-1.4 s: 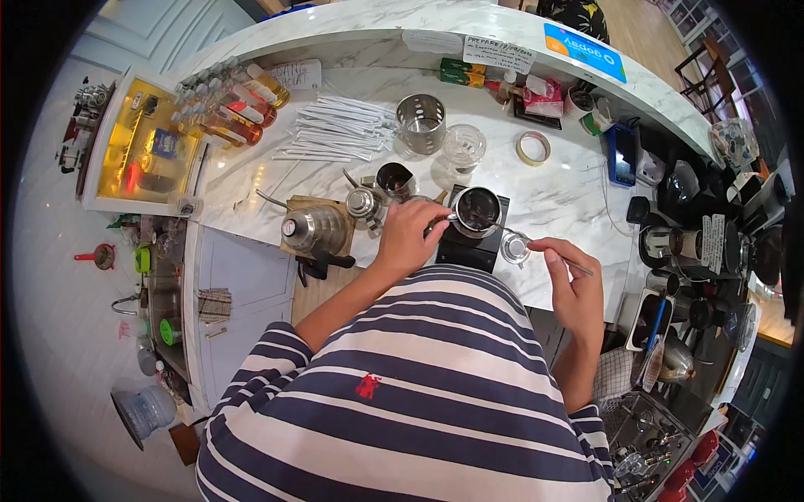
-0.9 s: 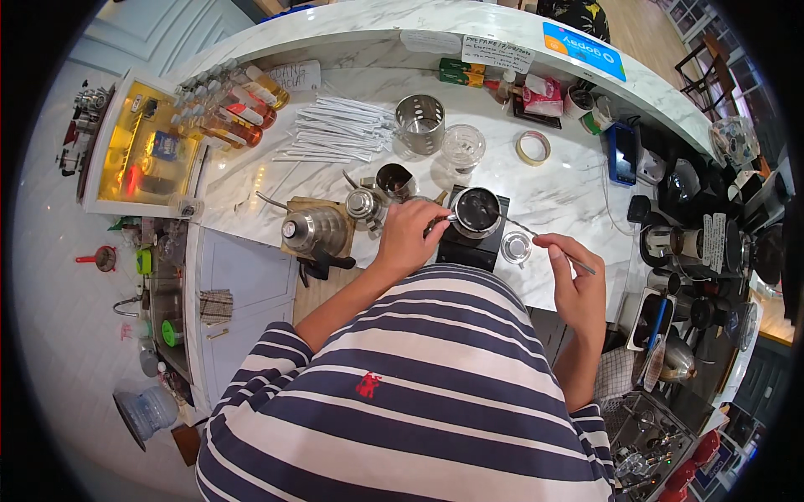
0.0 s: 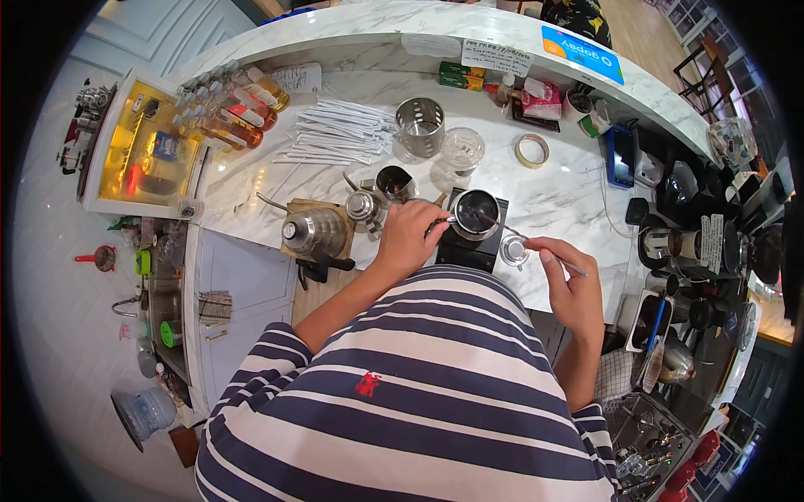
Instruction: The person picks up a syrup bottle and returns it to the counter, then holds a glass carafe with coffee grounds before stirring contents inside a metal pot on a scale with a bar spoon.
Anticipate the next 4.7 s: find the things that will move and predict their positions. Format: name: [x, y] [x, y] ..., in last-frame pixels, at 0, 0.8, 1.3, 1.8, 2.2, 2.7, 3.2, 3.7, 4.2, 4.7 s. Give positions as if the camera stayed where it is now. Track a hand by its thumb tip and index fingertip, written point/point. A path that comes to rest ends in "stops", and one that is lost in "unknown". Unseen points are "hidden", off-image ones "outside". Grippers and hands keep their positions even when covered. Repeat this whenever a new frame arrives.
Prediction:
long twisted metal bar spoon: [525, 238] [534, 232] [530, 234] [523, 231] [524, 238] [537, 241] [545, 253] [549, 256] [522, 305] [355, 388]
glass carafe with coffee grounds: hidden hidden hidden hidden hidden hidden [416, 223] [420, 219] [407, 253] [360, 284]
right hand: [548, 248]/[537, 241] [549, 244]/[540, 235] [549, 244]/[539, 234] [543, 244]/[535, 236] [543, 245]/[533, 238] [551, 253]/[541, 245] [582, 289]/[567, 272] [594, 309]/[580, 288] [563, 390]/[552, 360] [375, 449]/[372, 416]

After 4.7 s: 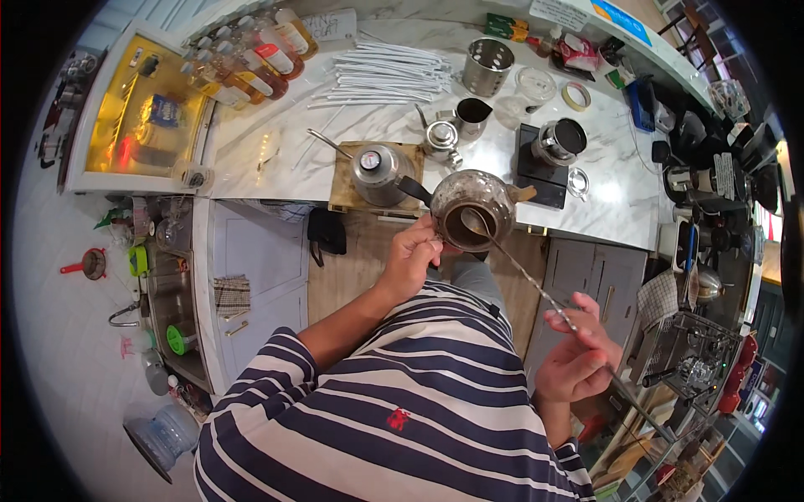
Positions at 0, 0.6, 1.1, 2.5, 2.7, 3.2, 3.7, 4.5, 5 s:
long twisted metal bar spoon: [553, 304] [466, 348] [446, 345] [541, 291] [568, 217] [609, 153] [628, 163] [616, 161] [615, 159]
glass carafe with coffee grounds: [472, 211] [419, 206] [407, 201] [440, 170] [475, 147] [528, 106] [517, 106] [524, 91] [526, 90]
left hand: [434, 242]/[432, 259] [377, 261]/[382, 271] [372, 257]/[370, 266] [399, 225]/[396, 236] [436, 203]/[430, 211] [511, 152]/[515, 169] [505, 136]/[520, 155] [507, 115]/[521, 130] [508, 112]/[522, 129]
right hand: [599, 361]/[583, 327] [505, 435]/[503, 382] [481, 425]/[485, 379] [612, 335]/[577, 304] [646, 241]/[618, 232] [674, 185]/[655, 176] [679, 189]/[665, 182] [652, 170]/[637, 168] [652, 171]/[637, 169]

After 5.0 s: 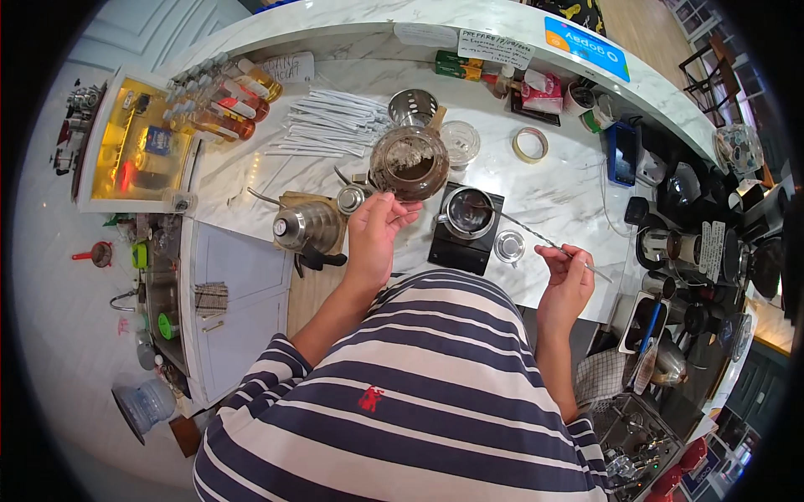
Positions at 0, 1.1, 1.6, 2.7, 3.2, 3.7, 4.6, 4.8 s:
long twisted metal bar spoon: [534, 233] [520, 255] [539, 252] [558, 292] [527, 298] [515, 309] [443, 328] [449, 330]
glass carafe with coffee grounds: [410, 163] [407, 166] [406, 166] [424, 184] [435, 193] [433, 199] [415, 208] [415, 207]
left hand: [384, 192]/[397, 209] [382, 196]/[396, 211] [382, 199]/[395, 216] [382, 239]/[390, 253] [386, 239]/[390, 256] [382, 234]/[389, 258] [358, 243]/[384, 240] [359, 244]/[383, 251]
right hand: [583, 250]/[564, 246] [553, 270]/[536, 261] [576, 267]/[556, 258] [665, 374]/[638, 333] [615, 396]/[587, 335] [586, 400]/[561, 336] [465, 425]/[470, 358] [483, 427]/[484, 364]

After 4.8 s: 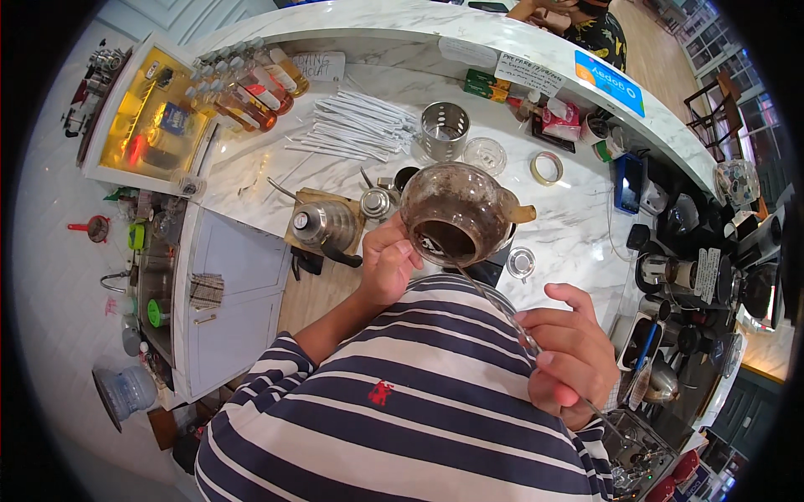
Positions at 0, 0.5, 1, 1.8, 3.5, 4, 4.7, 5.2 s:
long twisted metal bar spoon: [513, 320] [525, 322] [531, 316] [535, 306] [521, 368] [496, 360] [439, 363] [432, 326]
glass carafe with coffee grounds: [456, 212] [458, 209] [464, 206] [465, 205] [449, 236] [441, 234] [416, 231] [399, 212]
left hand: [399, 242]/[419, 252] [407, 239]/[412, 260] [413, 239]/[422, 260] [416, 236]/[425, 254] [405, 276]/[416, 290] [397, 274]/[408, 286] [372, 267]/[385, 277] [356, 249]/[370, 266]
right hand: [544, 408]/[542, 351] [553, 397]/[546, 345] [562, 381]/[547, 328] [555, 367]/[550, 322] [527, 417]/[532, 381] [522, 404]/[517, 381] [446, 430]/[459, 382] [465, 414]/[469, 362]

